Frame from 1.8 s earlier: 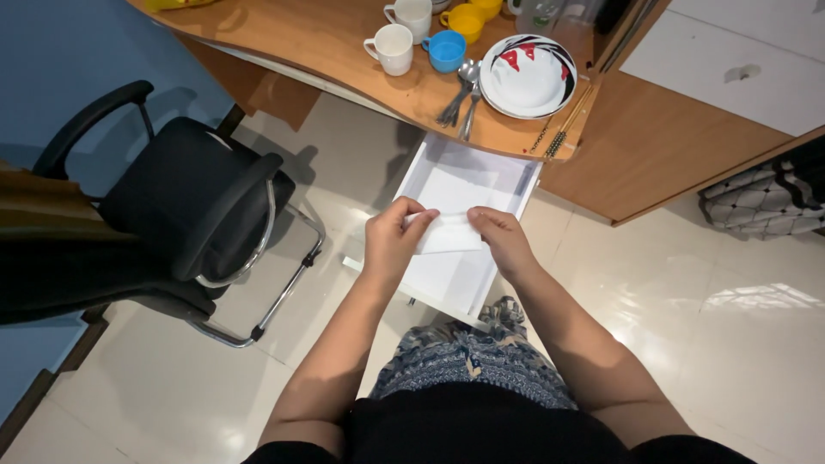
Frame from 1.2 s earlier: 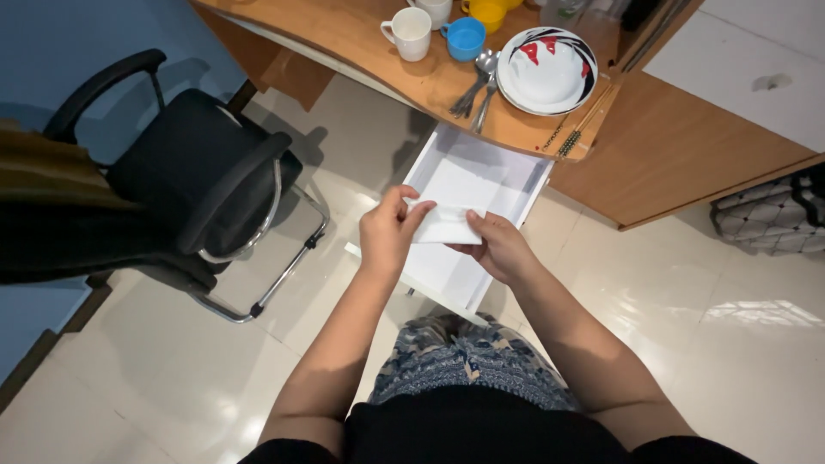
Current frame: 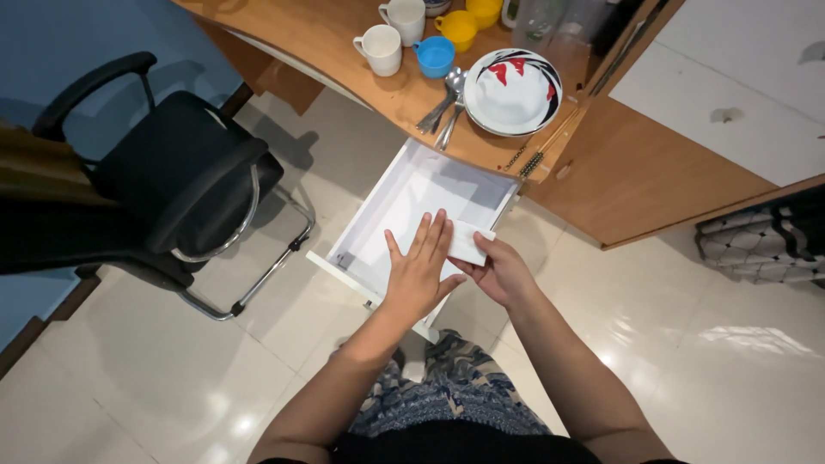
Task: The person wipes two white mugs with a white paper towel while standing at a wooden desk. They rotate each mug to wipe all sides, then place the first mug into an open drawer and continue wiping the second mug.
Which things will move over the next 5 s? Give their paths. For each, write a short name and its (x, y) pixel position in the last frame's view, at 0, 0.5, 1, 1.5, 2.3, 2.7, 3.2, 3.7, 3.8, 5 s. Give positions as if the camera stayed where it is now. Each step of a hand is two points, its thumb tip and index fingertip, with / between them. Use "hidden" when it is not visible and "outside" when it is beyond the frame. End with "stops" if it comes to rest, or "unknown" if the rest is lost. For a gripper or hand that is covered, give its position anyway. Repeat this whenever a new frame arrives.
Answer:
folded white paper towel: (462, 241) (387, 224) (271, 217) (353, 203) (471, 176) (481, 217) (447, 169) (455, 87) (437, 54) (410, 150)
white mug with cartoon print: (382, 50) (382, 50) (382, 50) (382, 50) (382, 50) (382, 50) (406, 29) (418, 10) (419, 6) (417, 150)
left hand: (467, 277)/(450, 222) (394, 256)/(373, 205) (273, 250)/(261, 197) (285, 223)/(290, 187) (338, 117)/(344, 96) (382, 59)/(387, 38) (391, 54)/(394, 53) (428, 23)/(412, 39) (436, 20)/(416, 38) (431, 150)/(469, 165)
right hand: (481, 234)/(467, 235) (407, 224)/(397, 222) (288, 217)/(282, 209) (376, 213)/(370, 203) (481, 189)/(482, 182) (479, 228)/(480, 234) (446, 179)/(448, 178) (423, 102)/(444, 98) (406, 66)/(443, 59) (406, 150)/(461, 149)

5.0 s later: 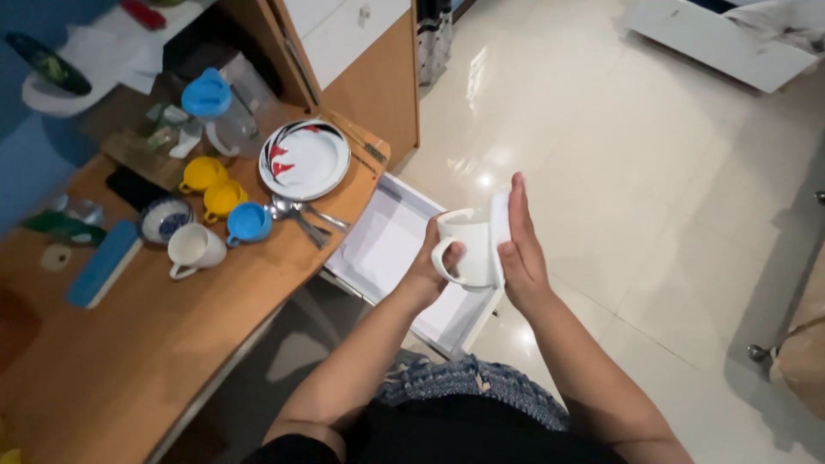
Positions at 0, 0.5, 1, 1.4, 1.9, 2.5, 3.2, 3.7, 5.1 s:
folded white paper towel: (500, 238) (501, 247) (493, 252) (424, 251) (375, 234) (384, 228) (412, 202) (471, 188) (455, 235)
white mug with cartoon print: (467, 249) (473, 258) (459, 262) (409, 244) (374, 232) (360, 245) (395, 246) (458, 228) (417, 249)
left hand: (453, 242)/(452, 217) (461, 246)/(460, 234) (430, 252)/(444, 240) (383, 235)/(410, 229) (349, 232)/(374, 222) (314, 267)/(345, 217) (344, 228)/(362, 208) (411, 219)/(397, 210) (452, 302)/(387, 212)
right hand: (504, 240)/(512, 186) (508, 270)/(492, 221) (497, 293)/(481, 236) (432, 299)/(421, 242) (379, 288)/(373, 232) (377, 269)/(396, 221) (437, 242)/(437, 206) (483, 252)/(495, 199) (453, 240)/(427, 196)

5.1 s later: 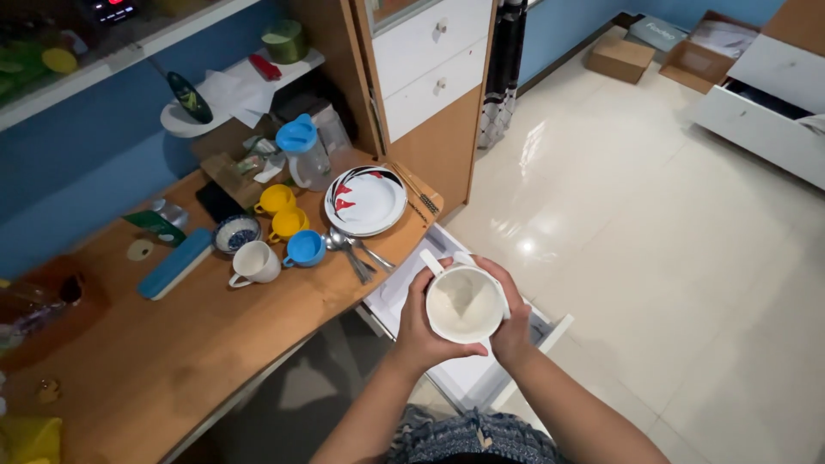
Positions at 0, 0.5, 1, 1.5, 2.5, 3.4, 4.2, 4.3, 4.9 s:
folded white paper towel: (500, 296) (437, 306) (380, 306) (378, 331) (502, 293) (509, 314) (478, 329) (489, 321) (464, 291)
white mug with cartoon print: (464, 304) (407, 296) (382, 290) (382, 288) (471, 303) (490, 313) (463, 322) (465, 319) (451, 290)
left hand: (490, 360)/(440, 267) (412, 350)/(394, 270) (337, 273)/(381, 268) (335, 263)/(380, 264) (445, 307)/(450, 260) (476, 323)/(464, 283) (453, 331)/(442, 293) (457, 319)/(445, 288) (441, 284)/(437, 259)
right hand: (498, 301)/(478, 258) (443, 327)/(432, 265) (360, 366)/(377, 284) (364, 373)/(381, 299) (487, 351)/(504, 279) (519, 385)/(503, 324) (493, 390)/(478, 324) (501, 364)/(487, 297) (460, 337)/(471, 276)

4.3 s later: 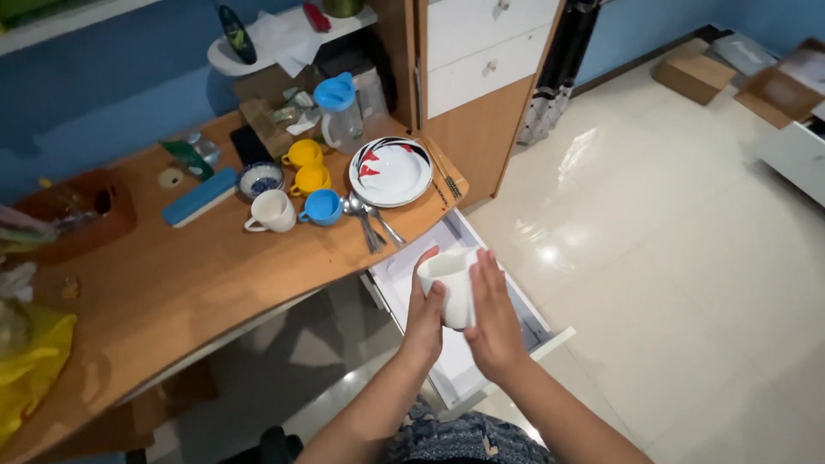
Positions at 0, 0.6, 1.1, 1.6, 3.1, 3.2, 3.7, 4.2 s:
folded white paper towel: (465, 286) (451, 253) (457, 256) (467, 269) (429, 305) (439, 311) (425, 330) (435, 322)
white mug with cartoon print: (447, 284) (442, 254) (449, 257) (469, 260) (448, 289) (450, 299) (437, 311) (439, 312)
left hand: (438, 280)/(436, 251) (431, 245)/(436, 223) (442, 245)/(450, 225) (461, 253)/(470, 228) (432, 264)/(454, 264) (434, 274)/(455, 271) (420, 296)/(449, 278) (425, 297)/(448, 276)
right hand: (467, 328)/(471, 264) (434, 296)/(462, 241) (408, 297)/(460, 249) (425, 304)/(481, 264) (384, 340)/(436, 298) (395, 341)/(452, 300) (385, 362)/(439, 318) (387, 361)/(440, 314)

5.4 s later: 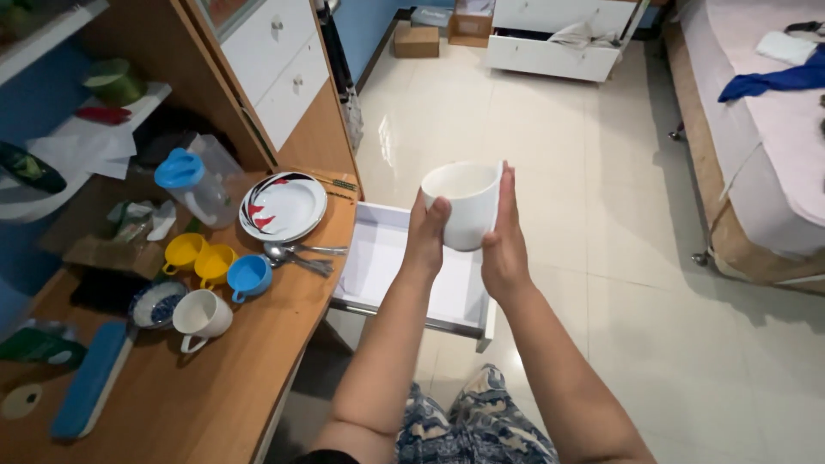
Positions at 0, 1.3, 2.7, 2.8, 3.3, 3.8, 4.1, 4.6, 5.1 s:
folded white paper towel: (500, 193) (520, 228) (432, 278) (432, 259) (474, 307) (459, 332) (461, 330) (468, 346) (474, 318)
white mug with cartoon print: (463, 204) (480, 229) (415, 262) (417, 265) (436, 295) (437, 297) (436, 299) (448, 296) (456, 292)
left hand: (442, 200)/(441, 173) (445, 222)/(467, 208) (402, 265)/(396, 230) (411, 272)/(403, 229) (429, 292)/(436, 255) (445, 311)/(441, 257) (439, 320)/(436, 252) (464, 347)/(452, 259) (473, 329)/(468, 259)
right hand: (484, 244)/(501, 177) (486, 305)/(503, 236) (416, 331)/(428, 261) (427, 329)/(430, 252) (473, 323)/(462, 306) (464, 330)/(457, 317) (459, 337)/(456, 310) (492, 324)/(456, 327) (525, 267)/(439, 289)

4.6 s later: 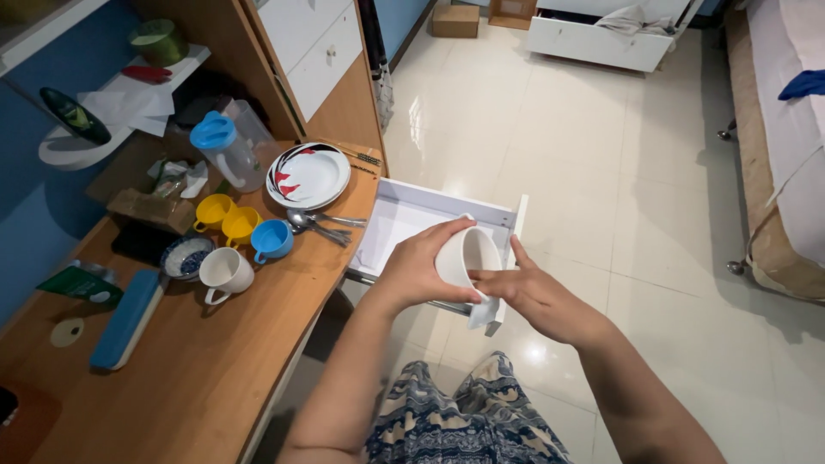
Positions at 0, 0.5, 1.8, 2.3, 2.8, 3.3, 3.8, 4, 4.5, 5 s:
folded white paper towel: (482, 309) (491, 284) (453, 300) (486, 273) (489, 272) (468, 289) (476, 277) (477, 253) (474, 237) (475, 234)
white mug with cartoon print: (467, 260) (475, 258) (448, 337) (459, 285) (436, 256) (438, 259) (448, 271) (452, 267) stops
left hand: (479, 310)/(473, 224) (489, 295)/(490, 225) (444, 305)/(463, 316) (460, 329)/(468, 252) (408, 260)/(418, 225) (389, 244)/(431, 229) (414, 256)/(439, 239) (428, 248)/(439, 225) (417, 243)/(445, 233) (442, 253)/(433, 229)
right hand: (508, 288)/(472, 291) (547, 236)/(459, 255) (506, 365)/(452, 301) (521, 337)/(470, 312) (465, 341)/(480, 257) (464, 354)/(455, 266) (475, 350)/(459, 272) (485, 332)/(465, 247) (474, 330)/(460, 238) (456, 328)/(457, 237)

